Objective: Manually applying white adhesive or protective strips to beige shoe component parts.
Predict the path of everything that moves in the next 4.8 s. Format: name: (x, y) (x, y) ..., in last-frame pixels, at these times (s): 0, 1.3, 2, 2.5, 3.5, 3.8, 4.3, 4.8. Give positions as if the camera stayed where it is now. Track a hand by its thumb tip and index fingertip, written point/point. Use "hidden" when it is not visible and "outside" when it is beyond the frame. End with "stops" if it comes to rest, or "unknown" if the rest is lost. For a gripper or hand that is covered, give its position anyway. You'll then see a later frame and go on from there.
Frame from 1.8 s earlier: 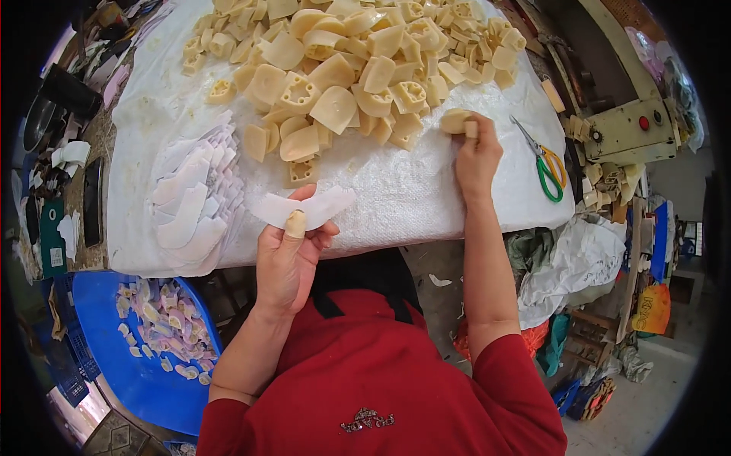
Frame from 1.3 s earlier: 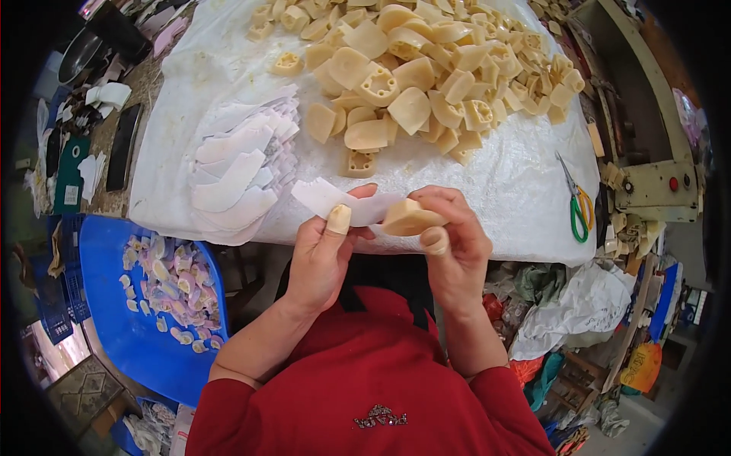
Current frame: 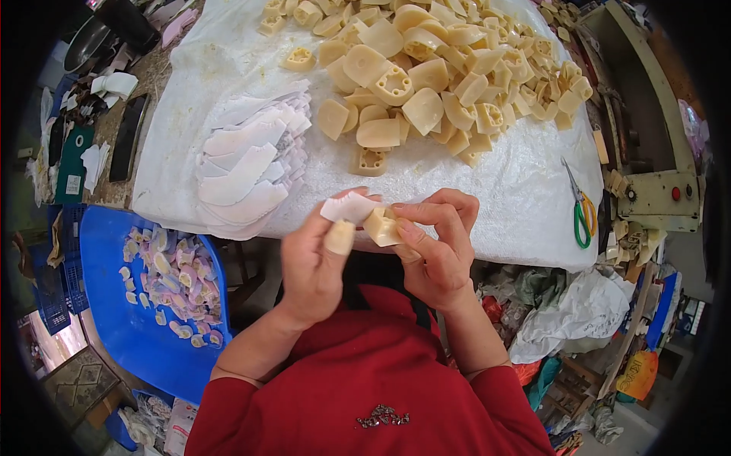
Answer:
white curved strip: (352, 209) hidden (415, 216) (407, 232) (415, 221) (416, 220) (414, 239) (388, 231)
beige plastic heel block: (384, 227) (386, 246) (395, 239) (407, 235) (405, 237) (403, 235) (403, 230) (398, 244)
left hand: (344, 217)/(361, 196) (392, 246)/(378, 238) (383, 245)/(389, 249) (392, 250)/(397, 248) (398, 231)/(391, 222) (397, 226)/(391, 221) (396, 241)/(395, 235) (398, 246)/(413, 210)
right hand: (393, 238)/(396, 226) (392, 258)/(385, 247) (424, 243)/(416, 231) (430, 237)/(411, 226) (419, 236)/(405, 214) (411, 231)/(409, 220) (435, 241)/(430, 199) (393, 271)/(404, 216)

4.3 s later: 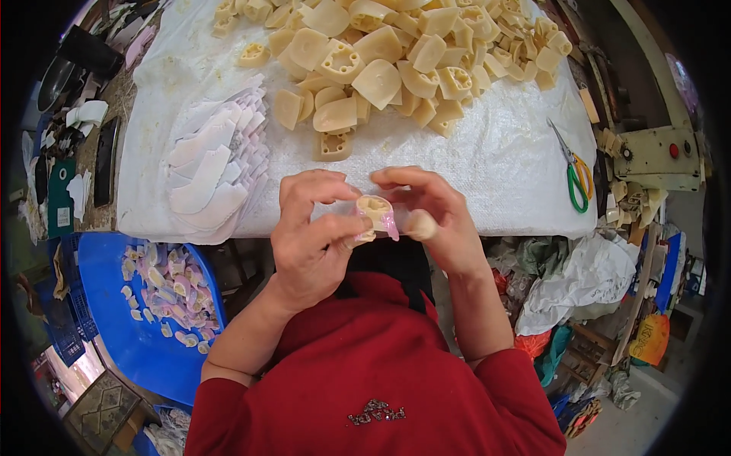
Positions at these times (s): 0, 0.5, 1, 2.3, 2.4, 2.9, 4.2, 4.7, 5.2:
white curved strip: (386, 221) (358, 216) (380, 267) (364, 239) (369, 243) (381, 238) hidden hidden hidden
beige plastic heel block: (373, 213) (370, 229) (380, 247) (371, 219) (379, 227) (377, 226) hidden hidden hidden
white curved strip: (203, 182) (203, 182) (203, 182) (203, 182) (203, 182) (203, 182) (203, 182) (246, 151) (348, 144)
left hand: (368, 226)/(364, 220) (367, 232)/(387, 190) (358, 240)/(372, 180) (368, 237)/(363, 191) (362, 241)/(375, 195) (386, 233)/(365, 201) (138, 281)/(116, 279) (169, 204)/(161, 170) (336, 184)/(338, 171)
right hand: (406, 222)/(397, 177) (369, 258)/(371, 198) (370, 207)/(357, 223) (393, 190)/(383, 194) (390, 194)/(388, 203) (402, 195)/(379, 203) (232, 183)/(204, 171) (290, 168)/(272, 154) (378, 178)/(381, 160)

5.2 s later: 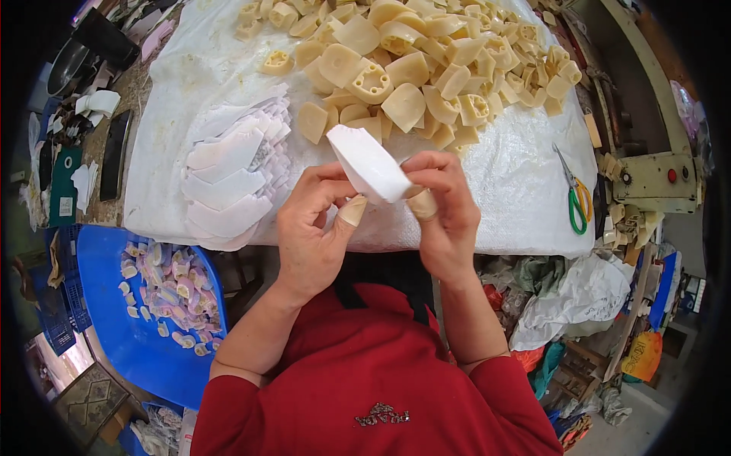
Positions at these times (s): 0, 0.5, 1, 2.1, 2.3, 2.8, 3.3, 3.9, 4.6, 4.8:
white curved strip: (371, 163) (417, 143) (351, 203) (355, 203) (345, 203) (340, 212) (351, 213) (371, 233) (370, 199) (370, 190)
beige plastic heel block: hidden hidden hidden (449, 207) (396, 229) (387, 234) (373, 216) (380, 220) (379, 239) (353, 211)
white curved strip: (356, 177) (229, 173) stops
left hand: (358, 202)/(361, 189) (220, 206)/(204, 209) (357, 214)/(378, 193) (335, 209)/(363, 187) (343, 216)/(374, 195) (355, 234)/(379, 207) (338, 221)/(350, 203) (364, 237)/(367, 211) (376, 242)/(371, 248) (341, 224)/(342, 226)
right hand: (399, 199)/(405, 182) (443, 182)/(445, 168) (400, 225)/(397, 208) (448, 219)/(457, 195) (399, 232)/(418, 215) (391, 229)/(410, 219) (395, 234)/(389, 218) (386, 229)/(389, 220) (395, 248)/(392, 241) (380, 260)/(387, 237)

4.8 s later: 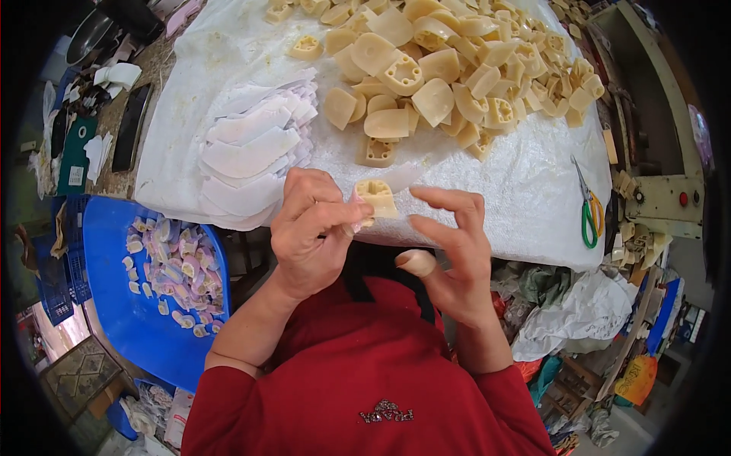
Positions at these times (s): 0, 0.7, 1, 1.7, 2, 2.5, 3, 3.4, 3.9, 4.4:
white curved strip: (394, 180) (398, 231) (416, 235) (408, 231) (413, 217) (431, 233) (398, 226) (407, 268) (389, 206) (388, 204)
beige plastic heel block: (376, 198) (409, 229) (403, 227) (409, 221) (415, 221) (418, 224) (412, 237) (413, 249) (396, 223) (398, 212)
left hand: (362, 211)/(364, 213) (395, 250)/(396, 251) (388, 238)/(385, 241) (400, 222)/(392, 214) (411, 225)/(405, 215) (407, 238)/(407, 233) (410, 239)/(421, 200) (386, 237)/(391, 181) (387, 217)/(386, 174) (409, 244)/(380, 154)
right hand: (398, 251)/(408, 228) (443, 229)/(416, 220) (431, 225)/(415, 211) (426, 222)/(419, 198) (420, 219)/(425, 213) (447, 232)/(440, 197) (405, 260)/(419, 207) (405, 224)/(387, 222) (414, 225)/(386, 198) (410, 212)/(424, 173)

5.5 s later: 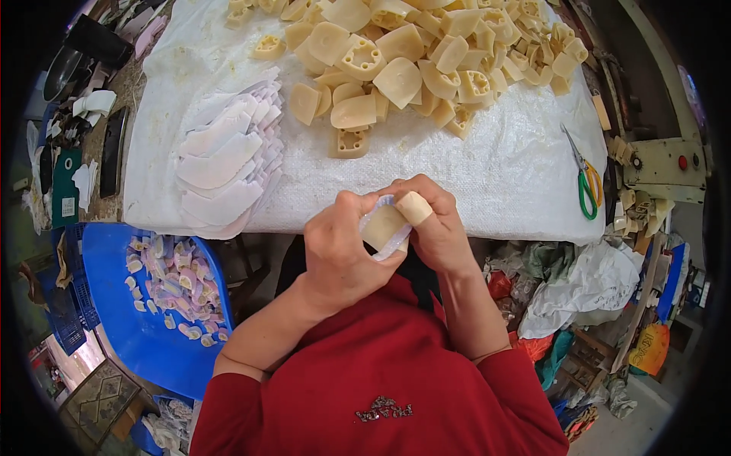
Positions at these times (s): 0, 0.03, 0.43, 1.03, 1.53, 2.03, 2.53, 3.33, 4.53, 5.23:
white curved strip: (391, 239) (390, 239) (385, 233) (258, 232) hidden hidden hidden hidden hidden hidden
beige plastic heel block: (384, 226) (383, 225) (378, 220) (246, 241) hidden hidden hidden hidden hidden hidden
white curved strip: (219, 165) (219, 165) (219, 165) (219, 165) (219, 165) (295, 157) (342, 187) (343, 182) (330, 196) (352, 202)
beige plastic heel block: hidden hidden hidden hidden hidden hidden hidden hidden (378, 213) (368, 198)
beige plastic heel block: hidden hidden hidden hidden hidden hidden (459, 117) (492, 119) stops
left hand: (402, 231)/(377, 202) (401, 228)/(376, 202) (393, 213)/(363, 198) (268, 239)/(221, 221) (167, 239)/(143, 224) (277, 222)/(278, 183) (336, 181)/(369, 171) (340, 183)/(361, 166) (341, 208)/(370, 182) (345, 214)/(349, 192)
right hand: (399, 197)/(381, 196) (396, 196)/(380, 195) (390, 202)/(373, 185) (366, 166)/(347, 145) (259, 158)/(231, 146) (364, 176)/(343, 165) (469, 139)/(465, 116) (456, 164)/(450, 142) (382, 213)/(393, 198) (390, 216)/(382, 203)

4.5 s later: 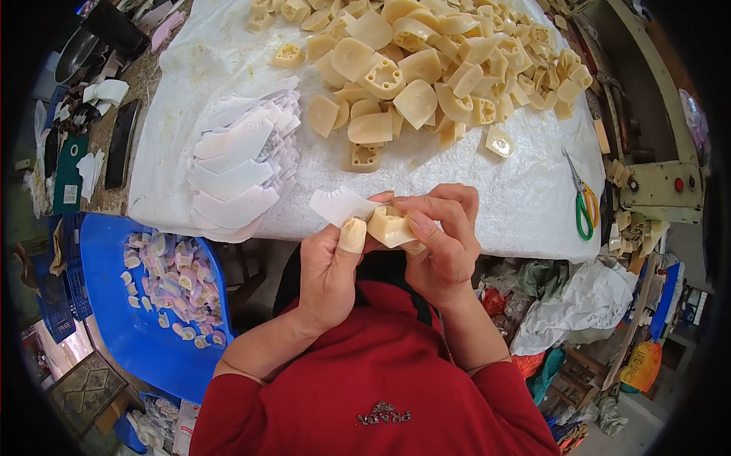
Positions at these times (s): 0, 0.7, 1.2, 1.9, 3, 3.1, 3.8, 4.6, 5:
white curved strip: (345, 207) (363, 215) (378, 232) (387, 189) (397, 239) (399, 241) (405, 220) (372, 228) (372, 224)
beige plastic heel block: (391, 227) (381, 213) (391, 229) (366, 212) (382, 234) (385, 236) (393, 232) (402, 226) (390, 235)
left hand: (356, 221)/(382, 197) (358, 226)/(363, 205) (381, 238)/(381, 227) (353, 226)/(358, 225) (372, 245)/(366, 247) (372, 247)/(364, 248) (384, 225)/(377, 215) (391, 240)/(394, 238) (385, 237)/(397, 189)
right hand: (393, 228)/(407, 214) (399, 231)/(394, 218) (400, 246)/(397, 235) (407, 240)/(417, 222) (419, 229)/(399, 217) (420, 226)/(402, 214) (401, 229)/(391, 212) (408, 236)/(399, 197) (386, 264)/(396, 208)

